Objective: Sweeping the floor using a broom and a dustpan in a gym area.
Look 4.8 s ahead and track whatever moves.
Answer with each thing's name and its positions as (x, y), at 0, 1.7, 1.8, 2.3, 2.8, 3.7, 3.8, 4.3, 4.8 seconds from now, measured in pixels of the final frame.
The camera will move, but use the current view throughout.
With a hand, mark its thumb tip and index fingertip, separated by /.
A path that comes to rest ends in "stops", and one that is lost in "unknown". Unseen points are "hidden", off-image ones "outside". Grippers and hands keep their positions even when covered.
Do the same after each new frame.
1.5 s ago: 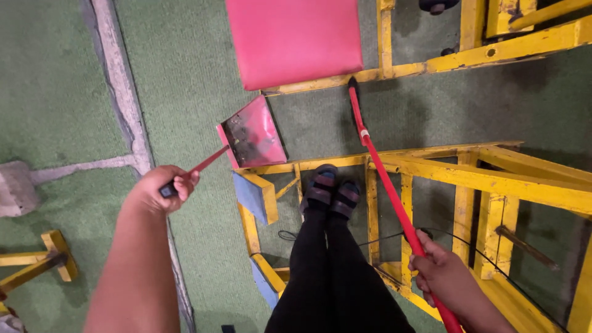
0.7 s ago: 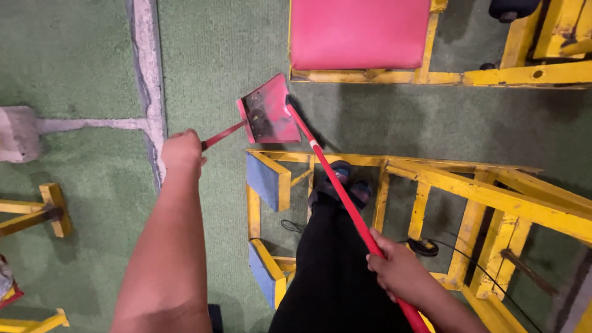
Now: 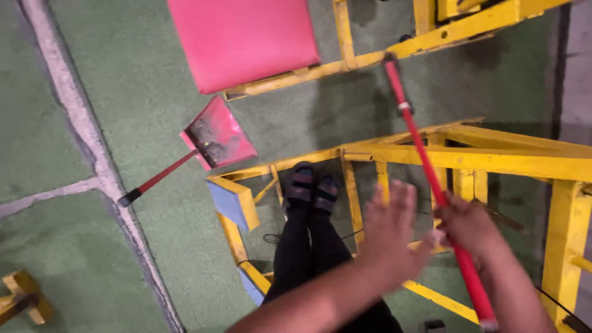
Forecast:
red broom with black bristles: (431, 174) (394, 161) (362, 178) (402, 170) (340, 184) (332, 184) (331, 183) (317, 188) (307, 191)
left hand: (435, 237)/(408, 188) (503, 283)/(489, 239) (475, 291)/(453, 245) (490, 317)/(482, 281) (468, 310)/(443, 272) (179, 253)/(156, 231) (99, 248)/(70, 231) (102, 171)/(104, 180) (144, 186)/(151, 178)
right hand: (444, 213)/(437, 203) (413, 238)/(430, 218) (380, 234)/(390, 215) (408, 223)/(399, 216) (357, 230)/(355, 217) (339, 205)/(343, 197) (337, 205)/(339, 201) (323, 211)/(324, 209) (308, 212)/(313, 206)

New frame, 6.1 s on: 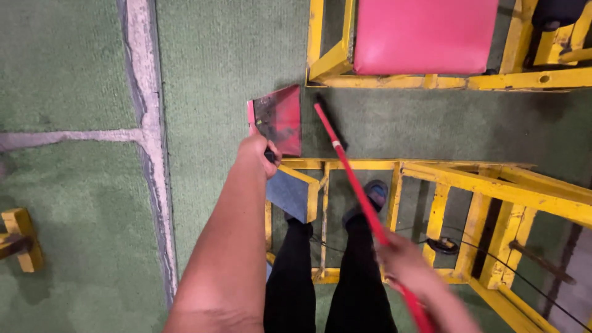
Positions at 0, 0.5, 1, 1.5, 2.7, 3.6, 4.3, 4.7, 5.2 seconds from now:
red broom with black bristles: (361, 194) (360, 194) (421, 196) (348, 199) (408, 192) (327, 203) (349, 199) (387, 202) (327, 205)
left hand: (262, 138)/(260, 125) (261, 144)/(264, 134) (263, 147)/(250, 123) (260, 146)/(257, 124) (263, 148)/(254, 126) (260, 146)/(251, 125) (262, 147)/(256, 130) stops
right hand: (377, 254)/(370, 235) (363, 231)/(360, 222) (423, 235)/(416, 232) (379, 260)/(372, 234) (402, 223)/(402, 221) (338, 249)/(341, 223) (359, 238)/(355, 235) (405, 264)/(401, 248) (345, 263)/(341, 238)

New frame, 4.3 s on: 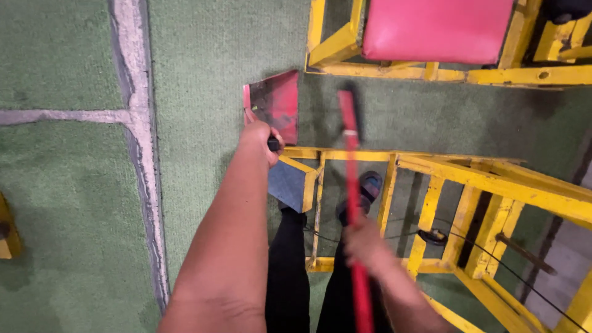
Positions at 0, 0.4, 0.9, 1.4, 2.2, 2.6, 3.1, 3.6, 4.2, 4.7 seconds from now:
red long-handled dustpan: (271, 111) (271, 111) (273, 112) (273, 114) (272, 112) (272, 112) (248, 113) (224, 105) (219, 106) (218, 107)
red broom with black bristles: (353, 190) (395, 193) (332, 195) (366, 195) (345, 194) (352, 195) (415, 194) (304, 186) (355, 186) (317, 173)
left hand: (266, 133)/(260, 115) (266, 136)/(253, 110) (266, 137)/(255, 110) (269, 134)/(261, 116) (263, 131)/(254, 115) (252, 117)/(257, 113) (224, 133)/(230, 130) (214, 133)/(214, 122) (216, 130)/(206, 111) (221, 132)/(220, 121)
right hand: (362, 228)/(357, 226) (413, 256)/(407, 240) (350, 254)/(345, 229) (364, 233)/(361, 221) (350, 227)/(346, 220) (377, 266)/(370, 236) (422, 232)/(418, 226) (300, 219)/(302, 214) (357, 227)/(351, 225) (341, 234)/(336, 206)

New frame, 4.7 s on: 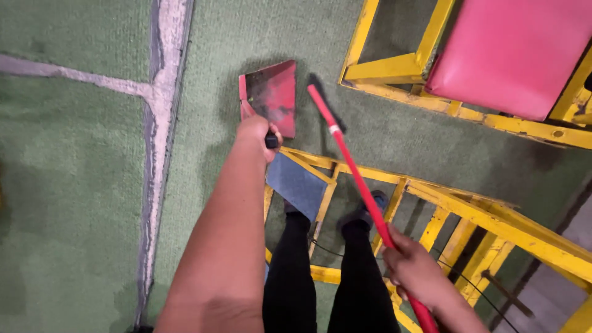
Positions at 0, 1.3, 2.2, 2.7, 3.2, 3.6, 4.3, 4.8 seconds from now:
red long-handled dustpan: (267, 102) (266, 105) (267, 104) (265, 108) (251, 95) (175, 96) outside outside
red broom with black bristles: (364, 188) (352, 185) (324, 163) (359, 156) (376, 134) (414, 228) outside outside
left hand: (265, 127)/(266, 116) (263, 128)/(260, 115) (261, 128)/(269, 124) (254, 137)/(254, 136) (210, 171)/(209, 170) (147, 202)/(156, 193) (105, 125)/(113, 92) outside
right hand: (383, 253)/(375, 224) (376, 246)/(368, 222) (330, 198)/(329, 178) (408, 275)/(405, 243) (432, 225)/(428, 203) outside/(495, 307) (535, 66)/outside outside

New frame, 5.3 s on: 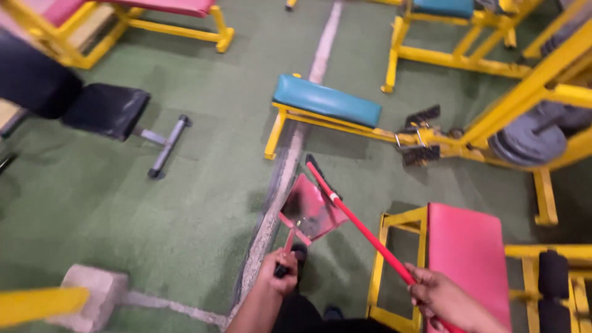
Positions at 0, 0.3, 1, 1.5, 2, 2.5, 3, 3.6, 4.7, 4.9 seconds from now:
red long-handled dustpan: (308, 214) (311, 188) (330, 162) (354, 158) (376, 151) (385, 143) (382, 144) (380, 144) (376, 142) (376, 142)
red broom with black bristles: (368, 235) (372, 208) (386, 184) (431, 170) (475, 174) (504, 185) (442, 175) (433, 184) (436, 167) (446, 174)
left hand: (285, 255)/(286, 254) (287, 212)/(292, 202) (300, 178)/(300, 177) (331, 174)/(331, 175) (358, 164)/(360, 162) (374, 156)/(375, 154) stops
right hand: (413, 290)/(402, 269) (397, 253)/(396, 238) (398, 218)/(401, 212) (451, 192)/(450, 192) (489, 191)/(482, 195) (508, 193)/(504, 195) (460, 194)/(452, 191) (432, 197)/(429, 196) (453, 180)/(451, 185) (450, 187)/(446, 188)

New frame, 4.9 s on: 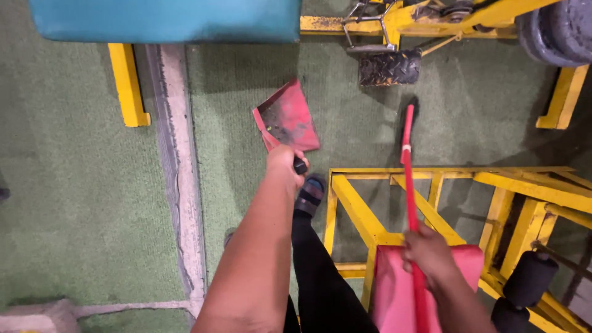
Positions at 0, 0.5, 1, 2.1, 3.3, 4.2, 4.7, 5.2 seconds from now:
red long-handled dustpan: (285, 122) (282, 121) (284, 125) (290, 123) (274, 135) (169, 130) (165, 126) (151, 128)
red broom with black bristles: (411, 199) (385, 196) (345, 202) (421, 206) (358, 190) (336, 151) (276, 169) (255, 159)
left hand: (294, 157)/(293, 151) (291, 158)/(292, 150) (288, 158)/(289, 150) (287, 157)/(287, 150) (280, 170)/(282, 165) (179, 166)/(181, 164) (179, 158)/(183, 151) (172, 151)/(178, 146)
right hand: (411, 240)/(404, 238) (413, 273)/(410, 243) (363, 262)/(356, 248) (420, 243)/(415, 233) (387, 265)/(386, 233) (337, 176)/(343, 169) (298, 209)/(302, 191) (258, 179)/(264, 171)

